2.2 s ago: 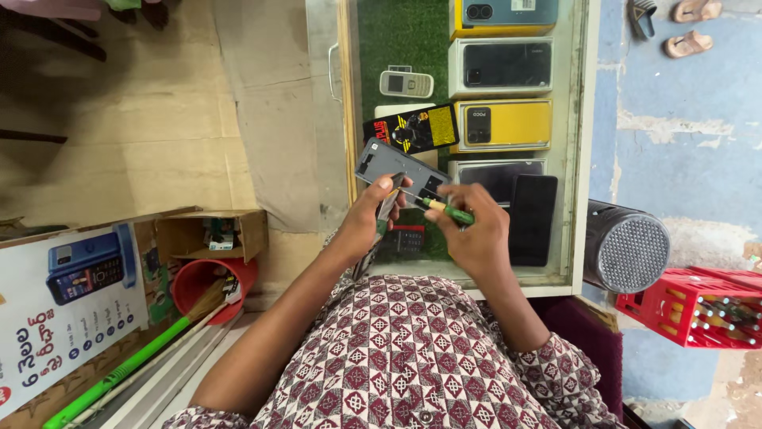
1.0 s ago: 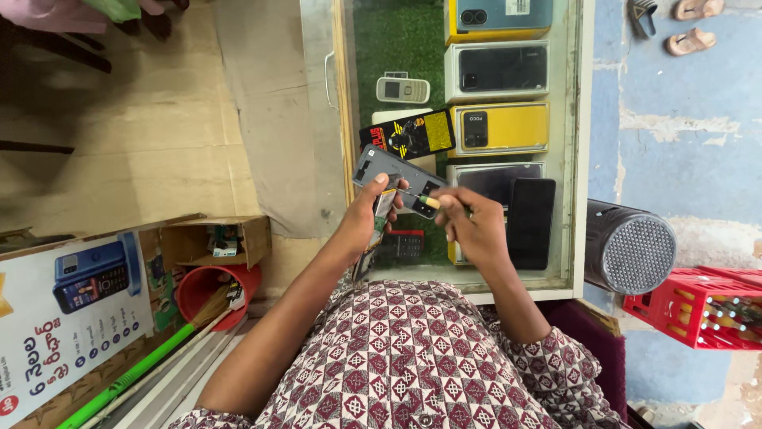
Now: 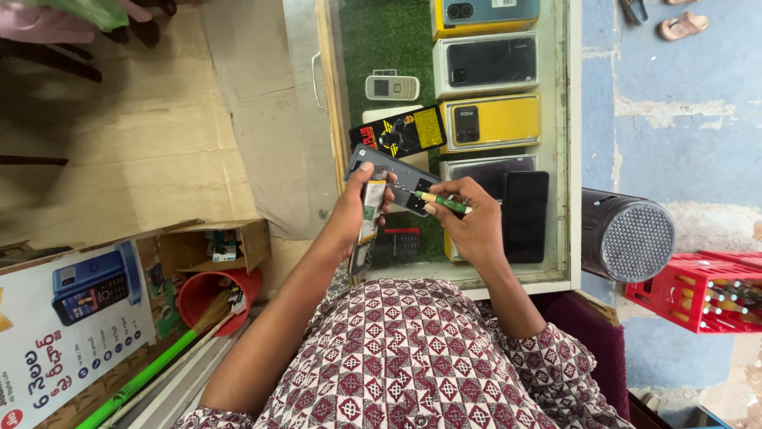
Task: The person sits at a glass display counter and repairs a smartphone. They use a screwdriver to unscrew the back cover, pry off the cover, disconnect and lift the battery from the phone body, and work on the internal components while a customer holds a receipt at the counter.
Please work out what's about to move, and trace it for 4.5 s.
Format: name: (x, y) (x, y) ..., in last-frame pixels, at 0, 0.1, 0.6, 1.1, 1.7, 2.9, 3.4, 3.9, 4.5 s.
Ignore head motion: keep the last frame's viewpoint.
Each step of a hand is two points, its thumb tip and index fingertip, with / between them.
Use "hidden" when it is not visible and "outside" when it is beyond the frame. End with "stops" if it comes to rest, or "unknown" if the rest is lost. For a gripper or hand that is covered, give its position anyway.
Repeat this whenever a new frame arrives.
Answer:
left hand: (366, 167)/(393, 180) (362, 163)/(393, 178) (353, 163)/(400, 172) (374, 180)/(401, 177) (369, 178)/(394, 180) (359, 170)/(385, 178) (357, 164)/(385, 174) (361, 164)/(384, 174) (363, 159)/(387, 170)
right hand: (428, 207)/(434, 192) (430, 203)/(436, 191) (434, 192)/(439, 184) (433, 193)/(441, 179) (434, 188)/(430, 180) (423, 182)/(426, 170) (422, 185)/(428, 170) (424, 182)/(432, 165) (425, 186)/(435, 171)

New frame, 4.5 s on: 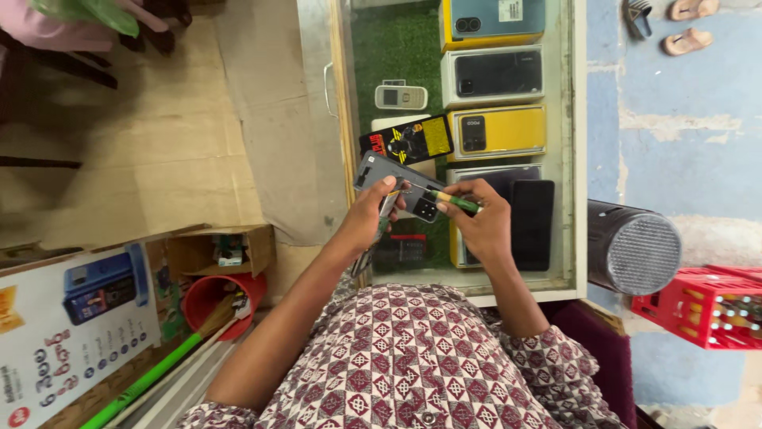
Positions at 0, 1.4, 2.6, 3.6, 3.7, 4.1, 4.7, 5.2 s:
left hand: (388, 181)/(408, 189) (370, 165)/(356, 129) (362, 170)/(391, 175) (359, 205)/(393, 229) (361, 206)/(397, 234) (377, 212)/(416, 237) (372, 206)/(406, 229) (364, 176)/(399, 202)
right hand: (442, 205)/(450, 193) (447, 191)/(456, 180) (377, 182)/(382, 172) (398, 252)/(392, 226) (401, 252)/(395, 231) (417, 248)/(417, 233) (404, 232)/(414, 228) (393, 205)/(398, 190)

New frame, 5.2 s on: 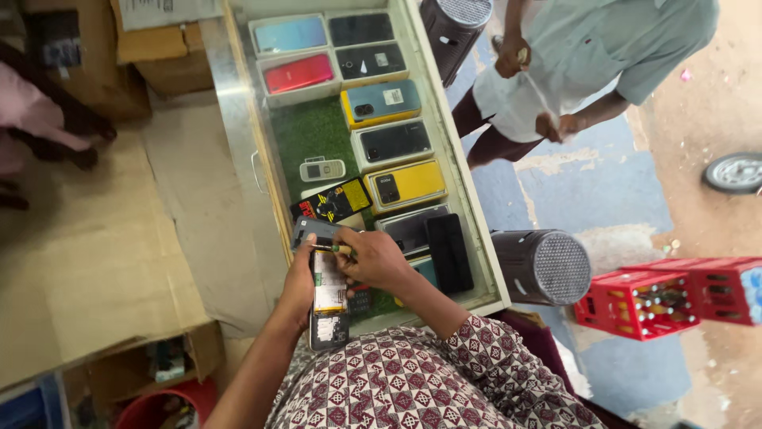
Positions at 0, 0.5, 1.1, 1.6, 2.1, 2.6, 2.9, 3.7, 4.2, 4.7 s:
left hand: (309, 237)/(343, 254) (315, 230)/(348, 246) (306, 222)/(339, 238) (304, 198)/(342, 214) (270, 197)/(326, 205) (269, 207)/(320, 212) (279, 216)/(319, 217) (300, 224)/(323, 229) stops
right hand: (338, 257)/(340, 243) (341, 251)/(340, 240) (337, 242)/(328, 230) (346, 214)/(345, 208) (369, 215)/(369, 205) (352, 222)/(353, 212) (346, 225)/(345, 213) (350, 224)/(354, 226) (352, 232)/(357, 232) (355, 231)/(356, 224)

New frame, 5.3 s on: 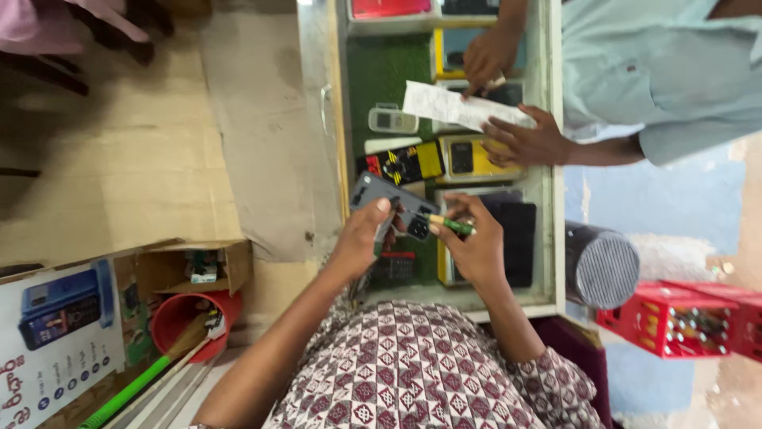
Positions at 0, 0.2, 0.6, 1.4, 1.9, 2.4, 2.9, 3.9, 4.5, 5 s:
left hand: (382, 202)/(401, 215) (379, 200)/(400, 213) (376, 200)/(398, 215) (380, 189)/(397, 206) (368, 177)/(400, 196) (366, 177)/(404, 200) (361, 176)/(413, 198) (363, 181)/(412, 199) (371, 187)/(412, 211) (375, 188)/(414, 219)
right hand: (434, 224)/(444, 199) (436, 225)/(442, 203) (432, 224)/(434, 212) (435, 230)/(442, 219) (443, 225)/(447, 216) (427, 219)/(432, 210) (427, 220)/(432, 210) (437, 215)/(442, 200) (405, 218)/(398, 204) (409, 217)/(401, 205)

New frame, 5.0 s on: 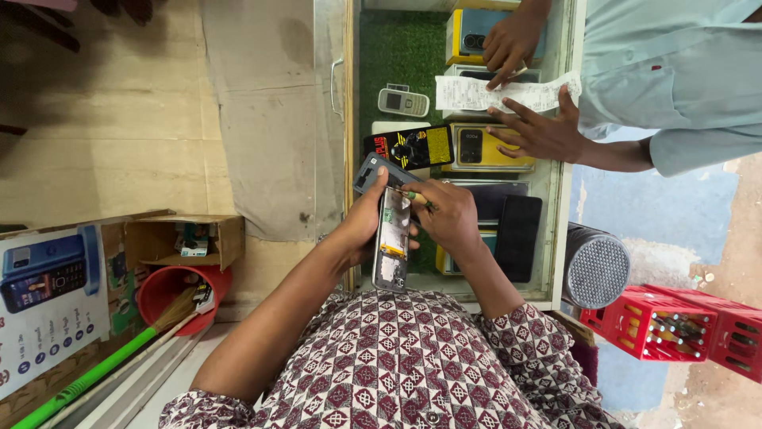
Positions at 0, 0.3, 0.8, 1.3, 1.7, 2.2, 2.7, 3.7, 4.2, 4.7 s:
left hand: (380, 168)/(417, 203) (380, 167)/(415, 202) (379, 168)/(414, 205) (384, 169)/(407, 214) (379, 188)/(400, 242) (382, 195)/(394, 246) (390, 191)/(402, 246) (401, 191)/(407, 244) (396, 176)/(411, 227) (398, 181)/(402, 234)
right hand: (413, 200)/(406, 187) (412, 197)/(407, 185) (404, 208)/(404, 195) (401, 213)/(400, 194) (396, 237)/(386, 220) (395, 242)/(387, 225) (399, 245)/(393, 226) (408, 246)/(407, 228) (409, 228)/(401, 206) (400, 228)/(403, 212)

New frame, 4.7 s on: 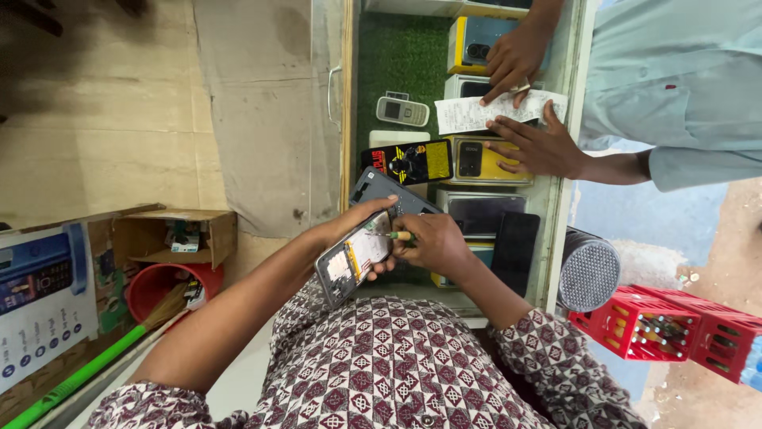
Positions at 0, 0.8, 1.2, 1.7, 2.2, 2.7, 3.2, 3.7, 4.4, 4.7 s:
left hand: (394, 198)/(397, 250) (298, 187)/(345, 209) (298, 203)/(360, 221) (297, 250)/(379, 243) (323, 270)/(396, 241) (362, 281)/(379, 270) (370, 246)/(363, 227) (394, 249)/(382, 227) (407, 224)/(385, 206) (403, 216)/(380, 199)
right hand: (394, 244)/(398, 229) (403, 203)/(414, 199) (419, 208)/(428, 204) (454, 233)/(465, 219) (528, 144)/(482, 147) (522, 388)/(521, 360) (403, 324)/(406, 286) (415, 307)/(411, 278) (422, 276)/(416, 262) (418, 269)/(415, 262)

